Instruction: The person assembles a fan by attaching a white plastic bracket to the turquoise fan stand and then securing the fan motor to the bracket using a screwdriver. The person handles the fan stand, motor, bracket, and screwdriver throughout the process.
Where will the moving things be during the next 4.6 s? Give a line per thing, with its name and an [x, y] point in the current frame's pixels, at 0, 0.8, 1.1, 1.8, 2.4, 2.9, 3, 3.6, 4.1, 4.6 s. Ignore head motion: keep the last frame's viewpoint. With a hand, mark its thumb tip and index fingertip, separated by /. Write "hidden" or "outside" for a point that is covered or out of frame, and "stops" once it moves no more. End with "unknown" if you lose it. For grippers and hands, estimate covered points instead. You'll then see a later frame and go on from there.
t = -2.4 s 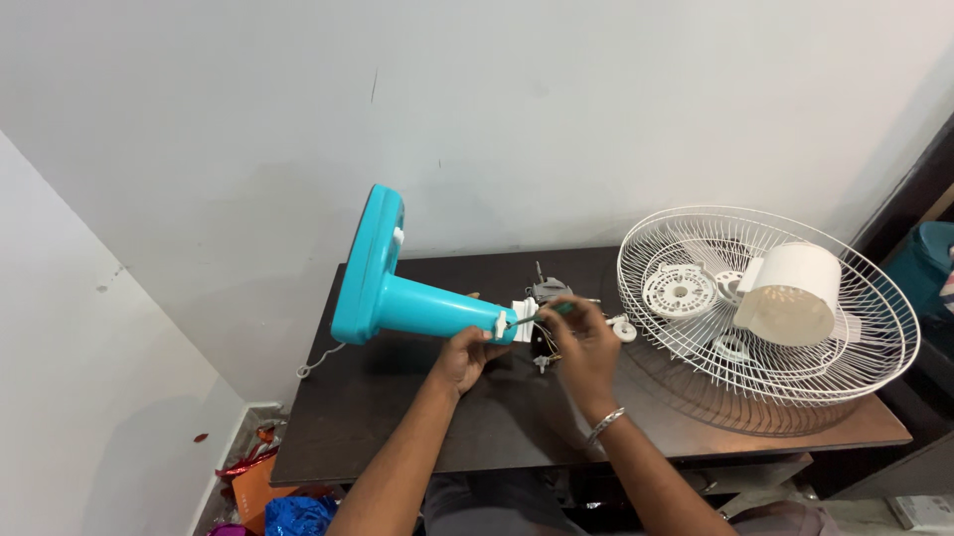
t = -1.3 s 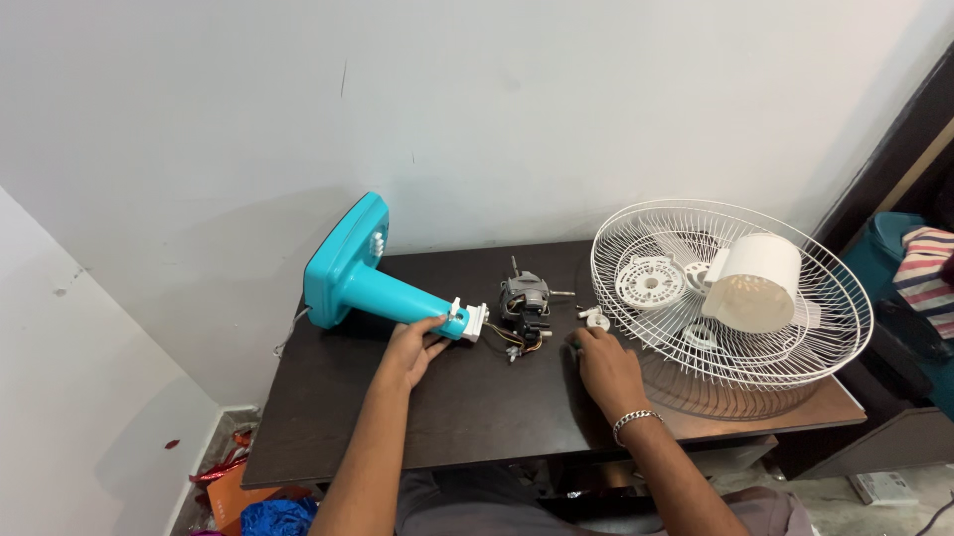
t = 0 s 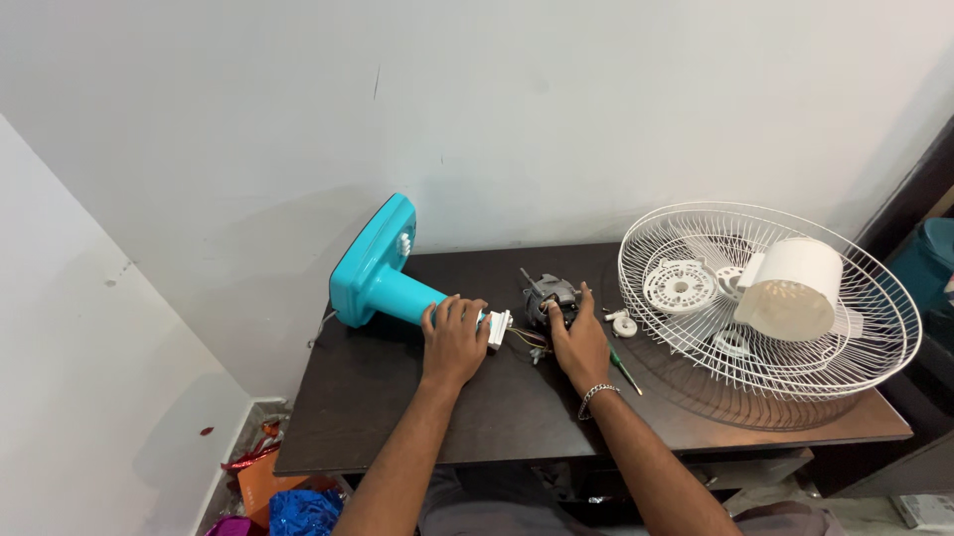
turquoise fan stand: [392, 286] [391, 285] [389, 286] [391, 283] [383, 280] [383, 279] [382, 278] [412, 259] [439, 258] [442, 254]
gray metal fan motor: [553, 299] [588, 292] [585, 291] [565, 296] [565, 295] [563, 298] [562, 297] [552, 308] [532, 321] [542, 321]
left hand: [487, 319]/[482, 305] [486, 320]/[481, 306] [486, 321]/[481, 307] [535, 368]/[529, 335] [512, 338]/[500, 337] [478, 316]/[450, 289] [469, 312]/[438, 282] [452, 336]/[444, 333] [495, 347]/[475, 323] [554, 357]/[532, 313]
right hand: [552, 306]/[589, 286] [615, 307]/[596, 306] [612, 306]/[587, 304] [595, 297]/[557, 303] [566, 306]/[558, 329] [535, 329]/[598, 284] [541, 328]/[591, 283] [580, 339]/[569, 279] [578, 325]/[553, 286] [584, 333]/[575, 302]

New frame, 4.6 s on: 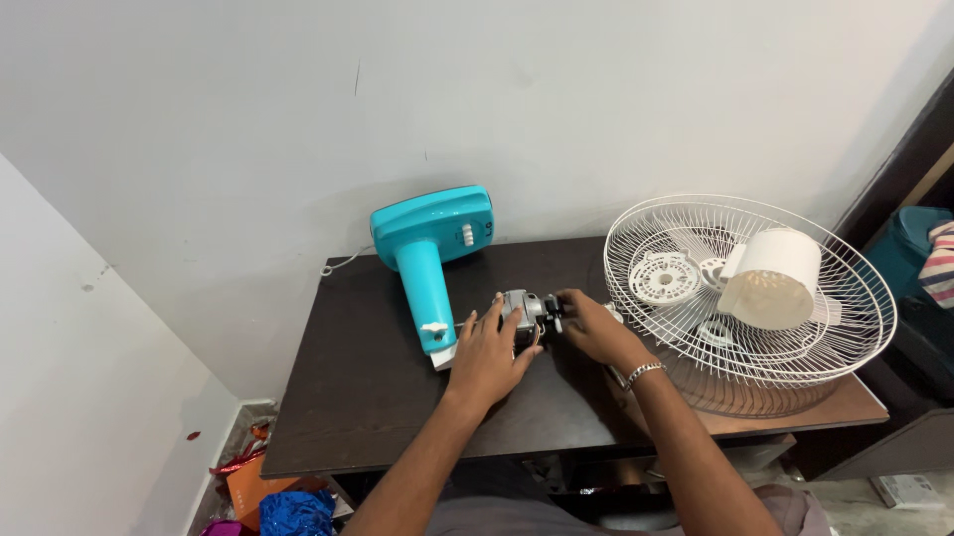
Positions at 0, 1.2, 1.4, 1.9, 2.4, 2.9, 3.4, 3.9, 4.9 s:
left hand: [538, 350]/[516, 308] [453, 347]/[437, 296] [456, 341]/[445, 302] [501, 347]/[493, 292] [480, 335]/[491, 296] [487, 341]/[494, 307] [484, 358]/[483, 326] [490, 349]/[508, 296] [538, 339]/[534, 280]
right hand: [568, 326]/[558, 296] [551, 351]/[563, 323] [514, 346]/[544, 335] [581, 299]/[574, 286] [766, 516]/[742, 523] [702, 404]/[674, 374] [538, 355]/[565, 292] [557, 342]/[540, 290] [580, 338]/[580, 317]

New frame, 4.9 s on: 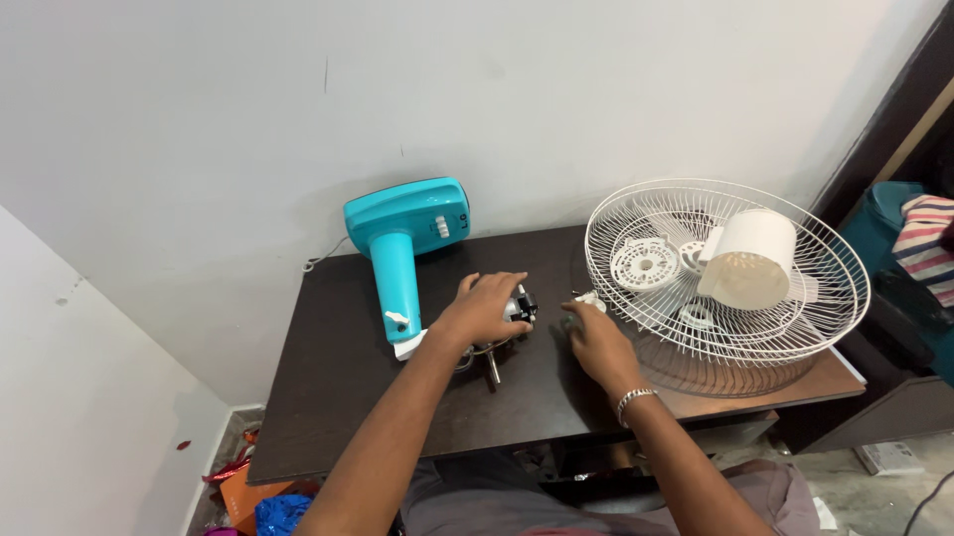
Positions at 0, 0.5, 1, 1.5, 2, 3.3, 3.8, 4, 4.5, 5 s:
small round white plastic piece: [598, 305] [594, 309] [592, 317] [588, 323] [583, 324] [578, 319] stops
left hand: [528, 331]/[522, 272] [524, 323]/[527, 272] [524, 321]/[529, 281] [523, 322]/[529, 289] [521, 324]/[532, 289] [505, 273]/[496, 255] [496, 308]/[491, 284] [496, 309]/[491, 283] [511, 316]/[485, 292] [500, 314]/[493, 283]
right hand: [570, 327]/[569, 307] [587, 334]/[600, 311] [583, 340]/[601, 318] [587, 333]/[597, 328] [585, 330]/[595, 323] [587, 318]/[594, 317] [579, 321]/[588, 319] stops

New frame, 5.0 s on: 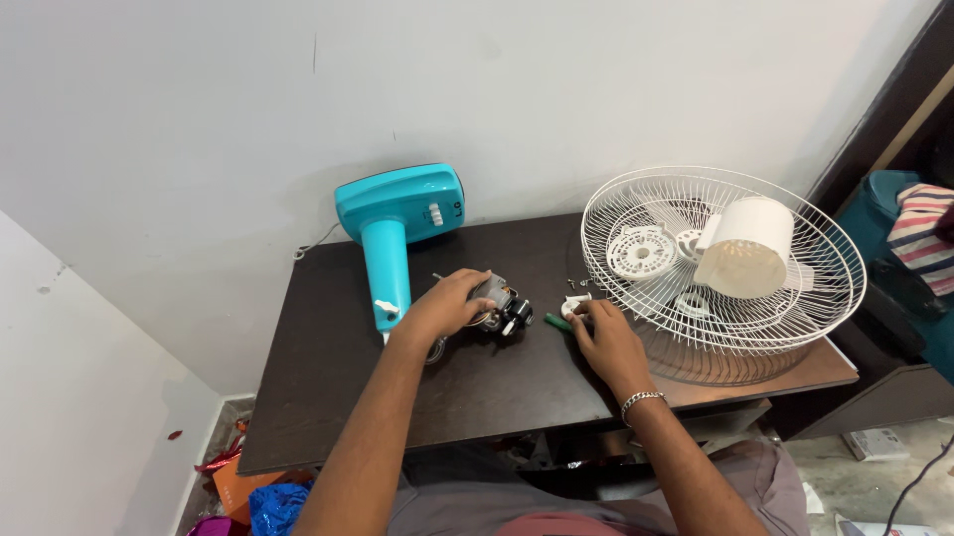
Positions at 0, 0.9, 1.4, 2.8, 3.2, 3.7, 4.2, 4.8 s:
left hand: [494, 304]/[488, 273] [465, 305]/[503, 292] [456, 341]/[514, 309] [480, 362]/[518, 314] [461, 325]/[514, 313] [491, 317]/[513, 291] [492, 312]/[499, 282] [506, 329]/[504, 277]

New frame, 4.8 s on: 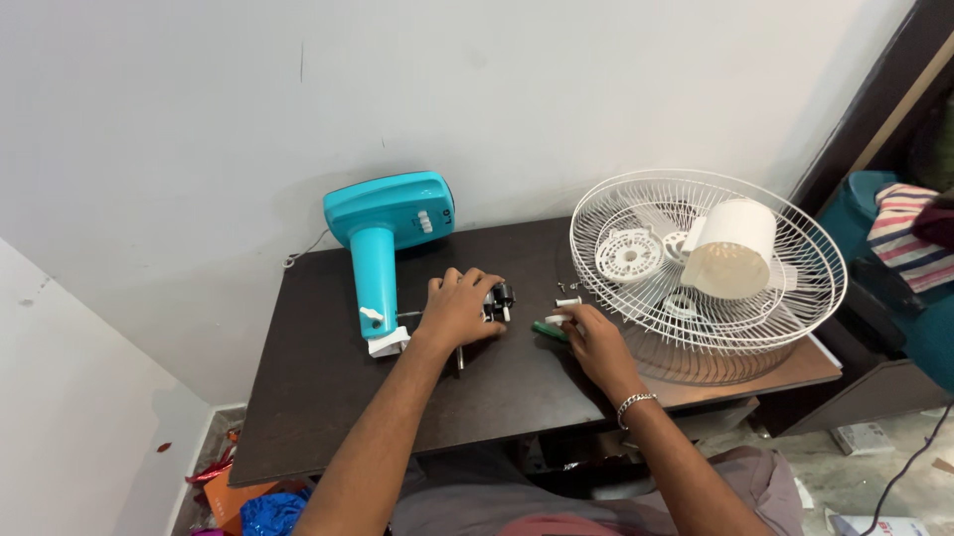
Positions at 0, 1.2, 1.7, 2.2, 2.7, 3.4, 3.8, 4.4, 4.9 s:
small round white plastic piece: [558, 320] [511, 316] [507, 312] [507, 311] [508, 313] [544, 304] [547, 300] [527, 310] [516, 314]
left hand: [501, 333]/[497, 282] [498, 312]/[493, 284] [497, 313]/[495, 287] [498, 327]/[496, 285] [496, 332]/[498, 287] [491, 341]/[503, 294] [461, 348]/[510, 316] [469, 353]/[495, 327] [434, 333]/[464, 313]
right hand: [562, 326]/[559, 311] [519, 317]/[515, 308] [519, 318]/[519, 306] [519, 319]/[520, 305] [517, 319]/[516, 299] [553, 303]/[546, 294] [554, 303]/[550, 291] [534, 309]/[530, 303] [526, 315]/[520, 305]

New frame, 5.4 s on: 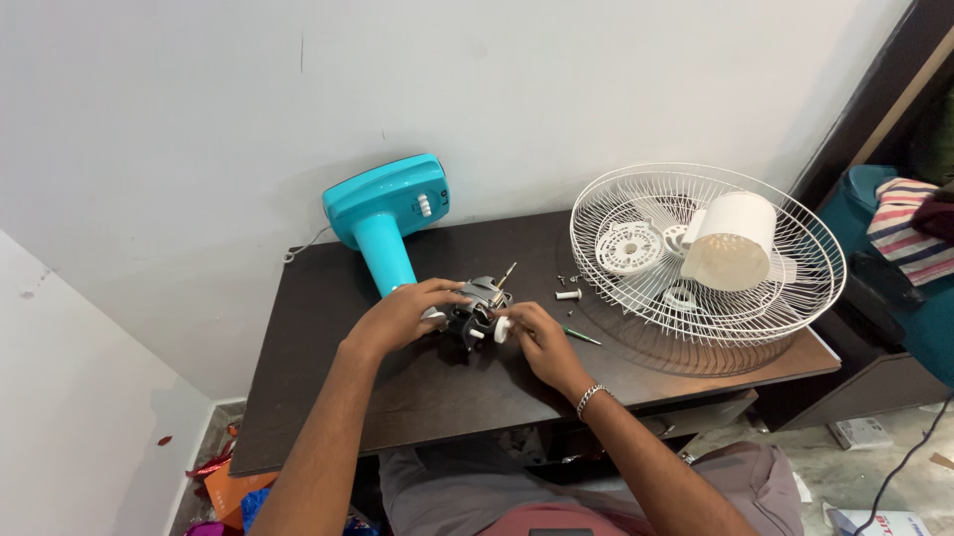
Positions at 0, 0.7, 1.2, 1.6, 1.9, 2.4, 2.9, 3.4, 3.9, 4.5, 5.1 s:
turquoise fan stand: [380, 226] [380, 226] [380, 226] [380, 226] [380, 226] [380, 226] [380, 226] [380, 226] [380, 226] [380, 226] [381, 253]
small round white plastic piece: [502, 329] [492, 336] [491, 334] [492, 334] [491, 333] [491, 332] [491, 332] [490, 333] [529, 314] [548, 295] [541, 299]
left hand: [444, 328]/[466, 302] [451, 334]/[478, 318] [452, 335]/[477, 318] [454, 333]/[478, 317] [453, 336]/[477, 317] [452, 337]/[478, 317] [451, 338]/[477, 317] [450, 339]/[477, 317] [457, 323]/[495, 317] [486, 329]/[509, 303] [506, 296]/[485, 280]
right hand: [513, 325]/[497, 315] [504, 332]/[494, 323] [500, 346]/[494, 323] [487, 358]/[495, 321] [485, 359]/[501, 316] [484, 362]/[502, 316] [485, 362]/[502, 311] [486, 352]/[491, 323] [513, 322]/[524, 296] [553, 298]/[557, 284] [549, 299]/[547, 294]

